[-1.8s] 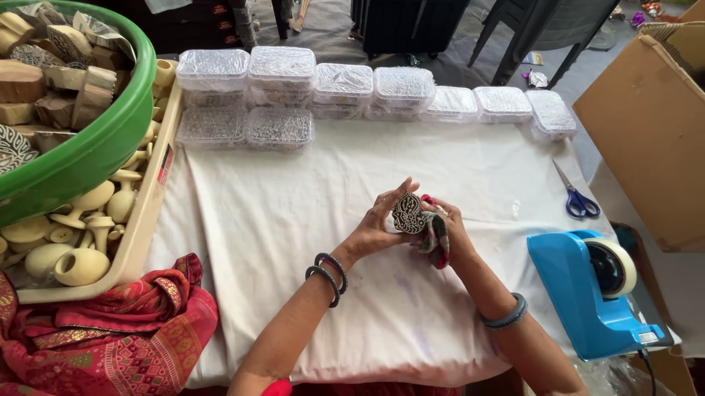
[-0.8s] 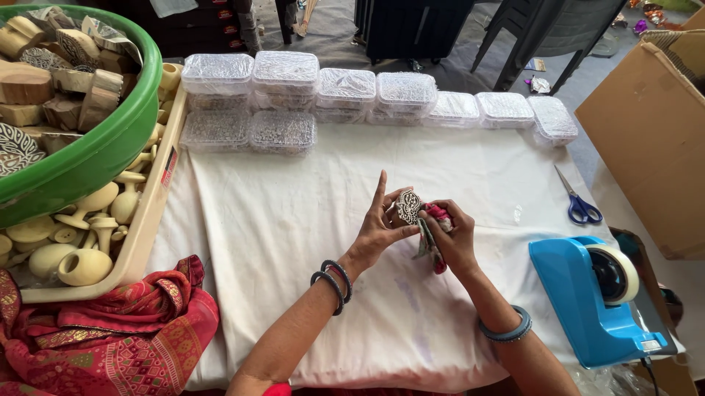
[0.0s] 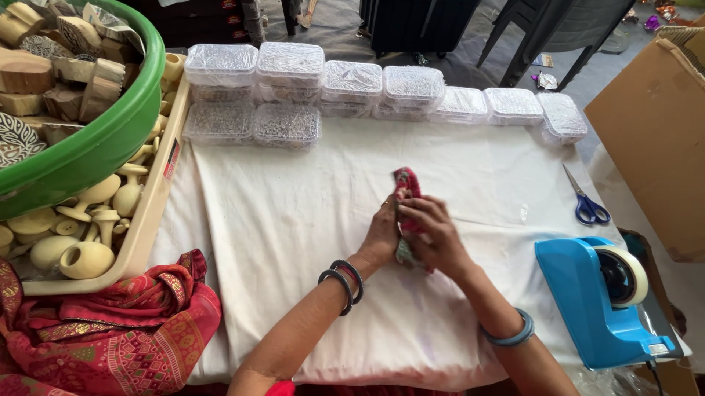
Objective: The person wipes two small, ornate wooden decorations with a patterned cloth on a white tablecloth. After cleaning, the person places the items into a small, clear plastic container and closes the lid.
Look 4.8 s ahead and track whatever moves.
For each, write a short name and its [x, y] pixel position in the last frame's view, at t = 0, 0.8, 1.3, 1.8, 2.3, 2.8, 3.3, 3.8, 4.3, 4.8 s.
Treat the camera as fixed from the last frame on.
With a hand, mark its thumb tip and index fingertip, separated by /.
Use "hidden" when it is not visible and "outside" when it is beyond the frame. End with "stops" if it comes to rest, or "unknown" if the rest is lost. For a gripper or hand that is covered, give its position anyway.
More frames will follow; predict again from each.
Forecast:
dark carved wooden block with white pattern: hidden [392, 212] [390, 207] [392, 202] [385, 211] [388, 211] [390, 211] [393, 211] [387, 203] [388, 198]
red and green patterned wiping cloth: [407, 215] [404, 223] [405, 221] [423, 226] [400, 228] [394, 223] [392, 225] [410, 232] [411, 241] [417, 227]
left hand: [404, 212]/[404, 190] [407, 219]/[367, 165] [399, 213]/[378, 167] [409, 222]/[388, 169] [369, 188]/[393, 188] [378, 190]/[405, 197] [376, 188]/[392, 202] [381, 186]/[402, 196] [373, 182]/[390, 196] [403, 203]/[395, 193]
right hand: [406, 232]/[402, 209] [412, 239]/[403, 224] [409, 239]/[401, 215] [434, 219]/[425, 201] [404, 246]/[393, 223] [401, 250]/[387, 232] [396, 252]/[382, 232] [415, 222]/[411, 205] [419, 224]/[410, 215] [426, 215]/[423, 201]

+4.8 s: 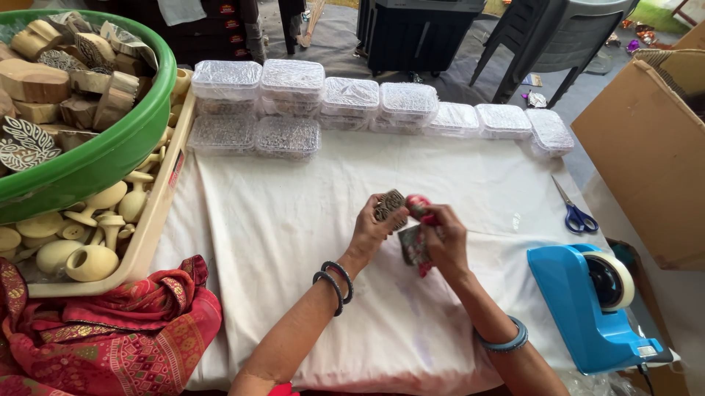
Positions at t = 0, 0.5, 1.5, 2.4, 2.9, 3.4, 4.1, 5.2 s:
dark carved wooden block with white pattern: [390, 206] [405, 221] [400, 214] [398, 212] [402, 211] [401, 211] [401, 210] [392, 217]
left hand: [404, 210]/[397, 201] [412, 231]/[413, 201] [401, 222]/[399, 192] [407, 221]/[381, 174] [412, 225]/[388, 176] [407, 222]/[386, 177] [408, 228]/[399, 189] [404, 232]/[401, 200]
right hand: [426, 223]/[423, 209] [443, 212]/[438, 199] [428, 223]/[419, 203] [425, 225]/[414, 203] [431, 218]/[426, 199] [434, 218]/[428, 197] [419, 222]/[414, 201] [415, 238]/[397, 222]

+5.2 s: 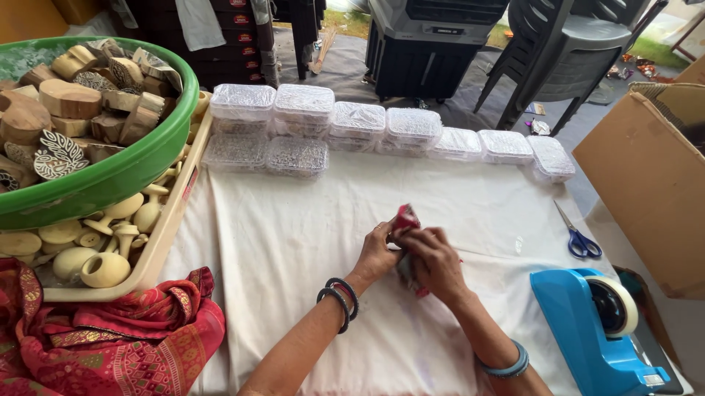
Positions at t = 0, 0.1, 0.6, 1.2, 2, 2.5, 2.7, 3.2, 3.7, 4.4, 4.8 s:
dark carved wooden block with white pattern: [394, 234] [403, 235] [403, 237] [399, 224] [403, 239] [401, 223] [402, 225] [395, 222] [403, 222] [397, 239] [398, 234]
red and green patterned wiping cloth: [409, 245] [420, 245] [417, 248] [418, 256] [417, 249] [429, 249] [418, 253] [426, 248] [413, 265] [411, 253] [412, 256]
left hand: [406, 249]/[403, 217] [413, 252]/[404, 215] [414, 254]/[408, 219] [409, 244]/[395, 206] [413, 253]/[411, 220] [409, 245]/[396, 208] [407, 233]/[402, 211] [389, 220]/[399, 211] [410, 237]/[397, 202] [392, 238]/[397, 197] [395, 239]/[398, 197]
right hand: [417, 255]/[400, 238] [427, 241]/[417, 224] [423, 245]/[412, 228] [425, 249]/[412, 231] [422, 246]/[410, 229] [441, 234]/[432, 221] [423, 244]/[412, 224] [435, 236]/[429, 219] [419, 246]/[416, 226] [417, 253]/[401, 233] [421, 254]/[404, 232]

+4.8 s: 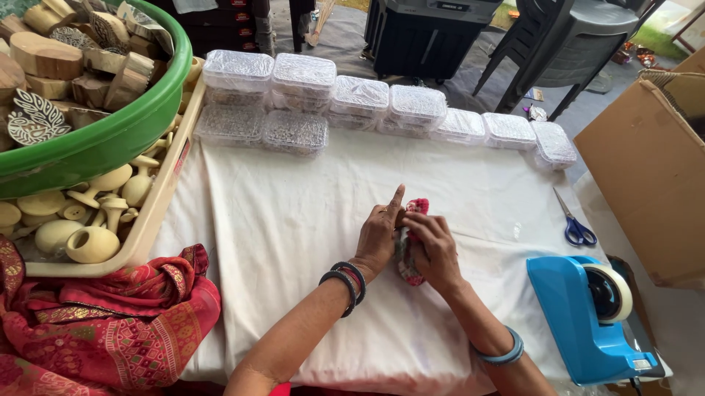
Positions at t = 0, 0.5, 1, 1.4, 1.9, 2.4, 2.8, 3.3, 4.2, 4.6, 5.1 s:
dark carved wooden block with white pattern: [399, 221] [406, 211] [408, 211] [400, 214] [398, 211] [387, 210] [395, 217] [394, 219] [398, 211] [393, 208] [395, 220]
red and green patterned wiping cloth: [412, 243] [419, 239] [417, 245] [410, 250] [419, 239] [401, 243] [405, 238] [409, 243] [409, 258] [424, 238] [407, 255]
left hand: [394, 226]/[401, 183] [402, 214]/[403, 203] [409, 218]/[407, 207] [406, 217]/[402, 201] [389, 196]/[390, 204] [372, 196]/[394, 200] [386, 201]/[399, 199] [384, 194]/[401, 208] [406, 213]/[392, 195] [395, 205]/[391, 195] [393, 217]/[394, 198]
right hand: [421, 242]/[405, 219] [427, 225]/[428, 197] [421, 225]/[429, 201] [400, 238]/[414, 207] [419, 225]/[427, 211] [411, 251]/[394, 236] [413, 244]/[400, 218] [420, 243]/[407, 228] [407, 235]/[409, 223] [433, 218]/[438, 205] [410, 238]/[410, 216]

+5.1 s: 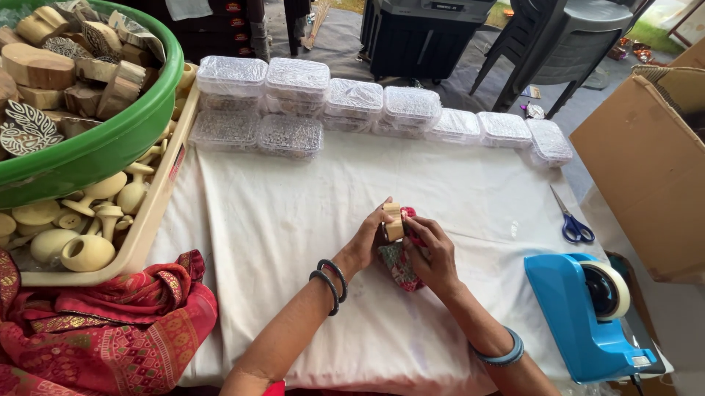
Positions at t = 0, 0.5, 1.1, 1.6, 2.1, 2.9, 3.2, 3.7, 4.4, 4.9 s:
dark carved wooden block with white pattern: [392, 221] [373, 213] [407, 211] [469, 200] stops
red and green patterned wiping cloth: [403, 255] [403, 273] [409, 267] [419, 270] [375, 240] [408, 237] [407, 238] [405, 236] [432, 212] [398, 225]
left hand: [390, 218]/[391, 199] [374, 208]/[366, 183] [416, 219]/[394, 186] [424, 248]/[424, 236] [366, 200]/[367, 192] [180, 152]/[177, 140] outside outside [379, 189]/[394, 194] [389, 190]/[405, 192]
right hand: [406, 239]/[406, 216] [398, 256]/[388, 246] [418, 221]/[424, 205] [494, 202]/[495, 193] [376, 262]/[383, 219] [414, 241]/[415, 214] [414, 241]/[414, 213] [409, 242]/[414, 216] [440, 219]/[447, 197] [398, 243]/[394, 225]

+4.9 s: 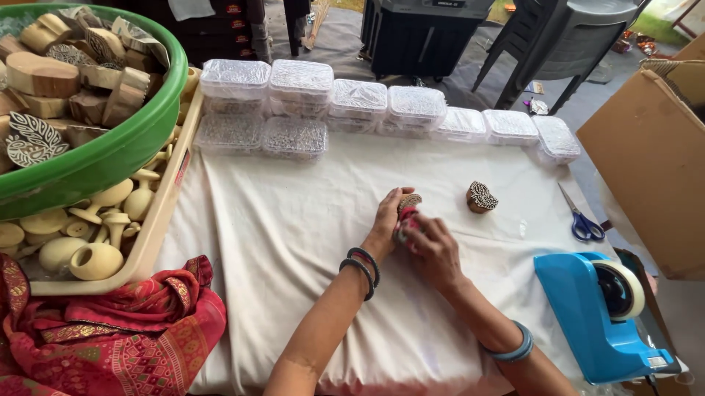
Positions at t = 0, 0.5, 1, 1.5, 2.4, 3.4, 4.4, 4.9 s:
red and green patterned wiping cloth: [409, 224] [412, 224] [411, 225] [420, 224] [420, 222] [418, 229] [419, 231] [433, 227]
light brown carved wooden block: [408, 205] [410, 208] [408, 208] [410, 210] [411, 208] [410, 211] [411, 212] [422, 202]
right hand: [409, 243]/[405, 224] [417, 235]/[412, 218] [415, 233]/[411, 216] [423, 227]/[419, 211] [424, 227]/[420, 209] [411, 231]/[418, 209] [413, 238]/[424, 214] [430, 217]/[439, 212]

